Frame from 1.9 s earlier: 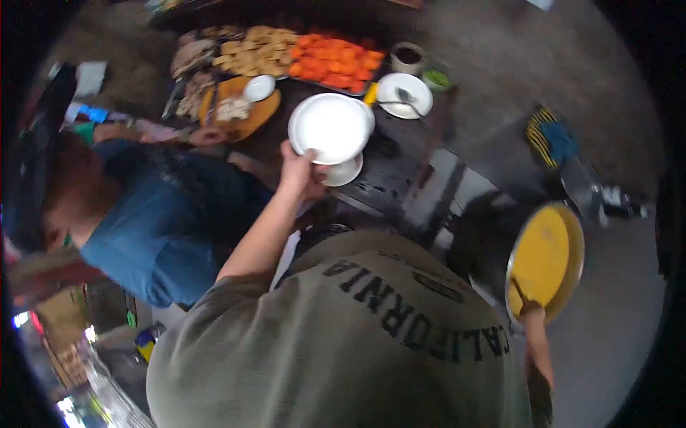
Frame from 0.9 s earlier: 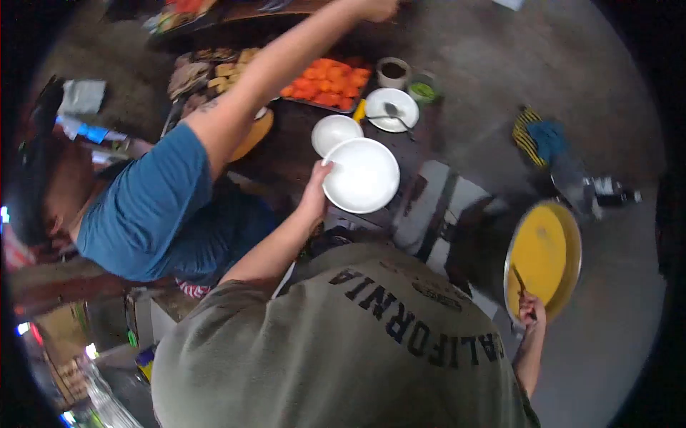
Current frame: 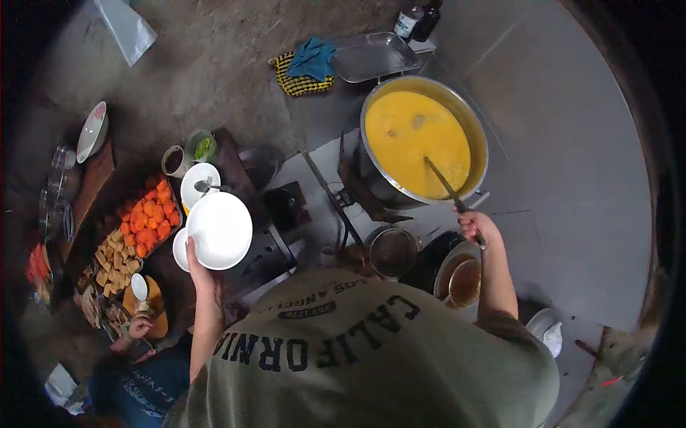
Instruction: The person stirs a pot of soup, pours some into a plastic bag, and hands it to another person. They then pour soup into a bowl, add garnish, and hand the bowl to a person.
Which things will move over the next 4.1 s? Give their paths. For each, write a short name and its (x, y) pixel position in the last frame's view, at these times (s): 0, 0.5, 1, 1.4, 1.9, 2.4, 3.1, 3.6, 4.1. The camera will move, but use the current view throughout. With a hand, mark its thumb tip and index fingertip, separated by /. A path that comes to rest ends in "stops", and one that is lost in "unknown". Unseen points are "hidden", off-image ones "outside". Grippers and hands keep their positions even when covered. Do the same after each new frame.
white bowl: (219, 230) (218, 222) (257, 183) (294, 154) (327, 139) (351, 127) (411, 114) (402, 107) (367, 105)
long metal ladle: (448, 187) (454, 185) (452, 176) (461, 167) (453, 155) (465, 182) (508, 183) (505, 173) (447, 172)
left hand: (189, 238)/(198, 230) (189, 224)/(198, 215) (224, 180)/(231, 174) (263, 147)/(267, 145) (294, 127)/(300, 129) (325, 115)/(325, 119) (391, 100)/(389, 102) (378, 93)/(380, 96) (341, 95)/(344, 96)
right hand: (460, 215)/(454, 211) (462, 204)/(456, 202) (468, 207)/(460, 199) (467, 236)/(475, 216) (450, 221)/(456, 206) (494, 224)/(480, 214) (552, 283)/(540, 253) (548, 266)/(536, 242) (474, 219)/(465, 211)

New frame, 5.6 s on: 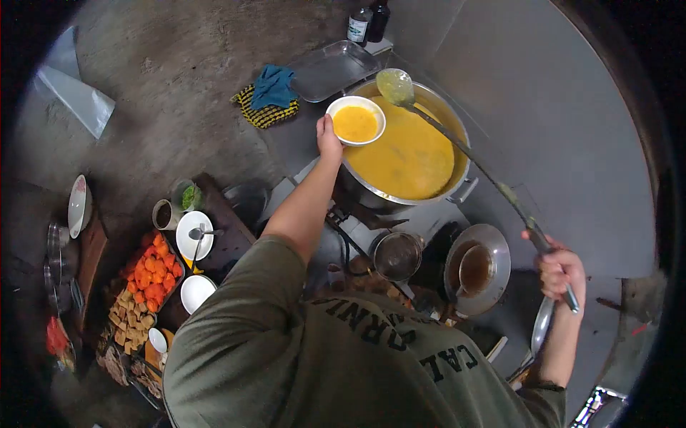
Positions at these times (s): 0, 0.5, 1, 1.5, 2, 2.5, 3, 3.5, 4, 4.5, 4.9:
white bowl: (355, 121) (334, 124) (352, 131) (367, 129) (344, 133) (229, 225) (164, 319) (166, 366) (178, 369) (173, 364) (155, 339)
long metal ladle: (479, 167) (439, 192) (488, 192) (470, 207) (467, 186) (379, 226) (374, 252) hidden hidden hidden hidden
small metal garnish spoon: hidden hidden hidden hidden hidden hidden hidden hidden hidden (167, 240) (170, 223)
left hand: (325, 115)/(330, 115) (305, 122)/(309, 120) (322, 127)/(326, 127) (338, 123)/(341, 121) (311, 132)/(316, 129) (202, 237)/(209, 228) (155, 337)/(158, 326) (167, 384)/(166, 375) (177, 383)/(177, 377) (171, 381)/(172, 373) (150, 357)/(152, 348)
right hand: (547, 259)/(528, 233) (482, 234)/(468, 226) (562, 290)/(543, 264) (523, 341)/(522, 297) (540, 281)/(523, 257) (431, 246)/(424, 233) (324, 231)/(321, 216) (183, 230)/(187, 229) (190, 239)/(194, 226) (169, 243)/(169, 230) (164, 218)/(171, 211)

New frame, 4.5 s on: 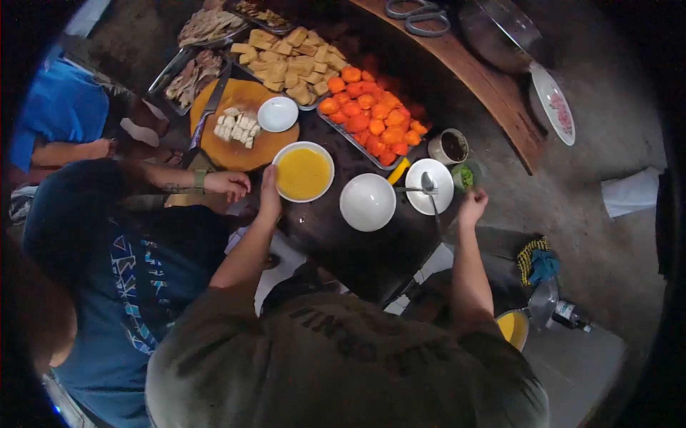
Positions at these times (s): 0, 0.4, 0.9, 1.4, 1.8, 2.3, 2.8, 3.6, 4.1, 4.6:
white bowl: (302, 171) (354, 155) (433, 159) (447, 165) (430, 155) (421, 146) (425, 149) (132, 156) (66, 147) (54, 119)
small metal garnish spoon: (468, 184) (478, 184) (482, 183) (478, 173) (475, 149) (468, 152) (474, 148) hidden hidden hidden
left hand: (272, 167)/(281, 164) (325, 142)/(330, 140) (413, 136)/(415, 140) (430, 142)/(433, 145) (411, 132)/(414, 135) (402, 124)/(404, 127) (402, 125)/(405, 128) (99, 172)/(112, 165) (48, 162)/(59, 166) (41, 135)/(51, 138)
right hand: (469, 190)/(479, 190) (487, 181)/(487, 186) (492, 185)/(486, 186) (494, 188)/(489, 187) (485, 156)/(481, 158) (486, 165)/(480, 163) (487, 163)/(482, 161) (424, 220)/(444, 208) (206, 165)/(211, 136) (96, 105)/(95, 92)

